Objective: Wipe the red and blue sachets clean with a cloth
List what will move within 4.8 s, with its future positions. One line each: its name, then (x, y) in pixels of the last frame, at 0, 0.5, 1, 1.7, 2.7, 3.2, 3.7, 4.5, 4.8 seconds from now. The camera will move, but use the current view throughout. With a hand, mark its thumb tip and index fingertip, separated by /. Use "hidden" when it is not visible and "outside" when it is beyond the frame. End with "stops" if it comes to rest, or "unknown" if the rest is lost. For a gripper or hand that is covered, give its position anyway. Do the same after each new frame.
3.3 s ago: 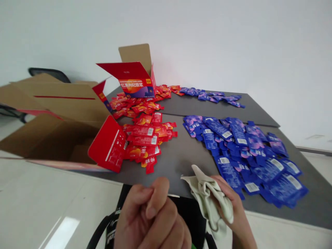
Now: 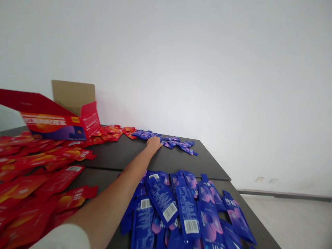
blue sachet: hidden (155, 130) (131, 186) hidden hidden outside outside hidden outside
left hand: (162, 144)/(159, 140) (157, 135)/(154, 133) (121, 203)/(134, 200) unknown

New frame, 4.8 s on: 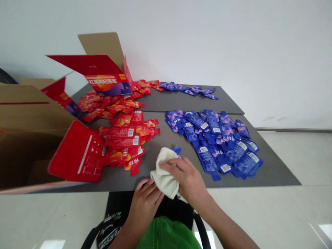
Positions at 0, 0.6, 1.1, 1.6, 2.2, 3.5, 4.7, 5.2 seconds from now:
off-white cloth: (165, 175) (162, 179) (163, 178) (162, 180) (161, 182) (161, 182) (161, 182) (185, 157)
blue sachet: (176, 152) (173, 154) (174, 154) (174, 154) (173, 155) (173, 155) (173, 155) (168, 166)
left hand: (164, 189)/(167, 190) (163, 189)/(167, 191) (162, 189)/(167, 189) (162, 189)/(166, 192) (162, 189)/(166, 193) (162, 189)/(166, 193) (161, 190)/(167, 193) (167, 187)/(170, 180)
right hand: (171, 172)/(160, 163) (168, 175)/(156, 168) (167, 176)/(157, 169) (168, 177)/(157, 169) (166, 178)/(155, 170) (167, 178)/(155, 170) (166, 180)/(155, 171) (186, 153)/(181, 141)

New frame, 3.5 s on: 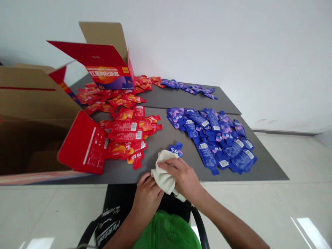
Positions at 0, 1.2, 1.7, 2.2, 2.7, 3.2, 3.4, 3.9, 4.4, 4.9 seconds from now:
off-white cloth: (164, 175) (165, 175) (188, 152) (205, 179) (204, 180) (211, 173) (196, 167) (181, 144) (182, 149) (179, 156)
blue sachet: (175, 150) (176, 149) (171, 159) (176, 155) (183, 149) (179, 160) (176, 160) (178, 160) (177, 162) (174, 167)
left hand: (165, 181)/(168, 185) (164, 182)/(169, 185) (170, 179)/(173, 173) (181, 151)/(177, 144) (187, 148)/(190, 148) (174, 187)/(178, 176) (174, 187)/(178, 179) (170, 182)/(178, 178) stops
right hand: (170, 171)/(159, 163) (169, 173)/(159, 164) (189, 147)/(185, 136) (207, 176)/(205, 167) (207, 176)/(204, 167) (213, 169)/(213, 160) (194, 163)/(192, 151) (186, 143)/(178, 136) (186, 148)/(178, 141) (181, 155)/(172, 148)

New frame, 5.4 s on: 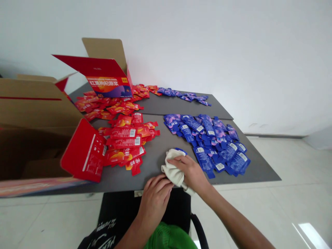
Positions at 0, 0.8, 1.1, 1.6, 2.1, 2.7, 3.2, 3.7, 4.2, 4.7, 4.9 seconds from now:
off-white cloth: (174, 170) (179, 150) (172, 173) (175, 165) (179, 150) (178, 149) (177, 161) (201, 174) (205, 186) stops
blue sachet: (180, 151) (175, 165) (179, 153) (169, 175) (175, 166) (175, 165) (171, 171) (178, 162) (181, 158) (173, 163) (170, 164)
left hand: (168, 187)/(176, 184) (168, 187)/(176, 182) (168, 187)/(175, 185) (169, 187)/(176, 184) (169, 187)/(176, 182) (169, 186)/(176, 182) (169, 187)/(176, 182) (180, 180)/(179, 171) (178, 167)/(179, 161) (170, 168)/(171, 162) (166, 167)/(159, 153)
right hand: (175, 169)/(167, 161) (184, 149)/(176, 142) (175, 172)/(166, 165) (178, 163)/(169, 155) (184, 148)/(176, 141) (184, 148)/(175, 141) (179, 160)/(171, 153) (201, 169)/(198, 159) (206, 186)/(203, 178) stops

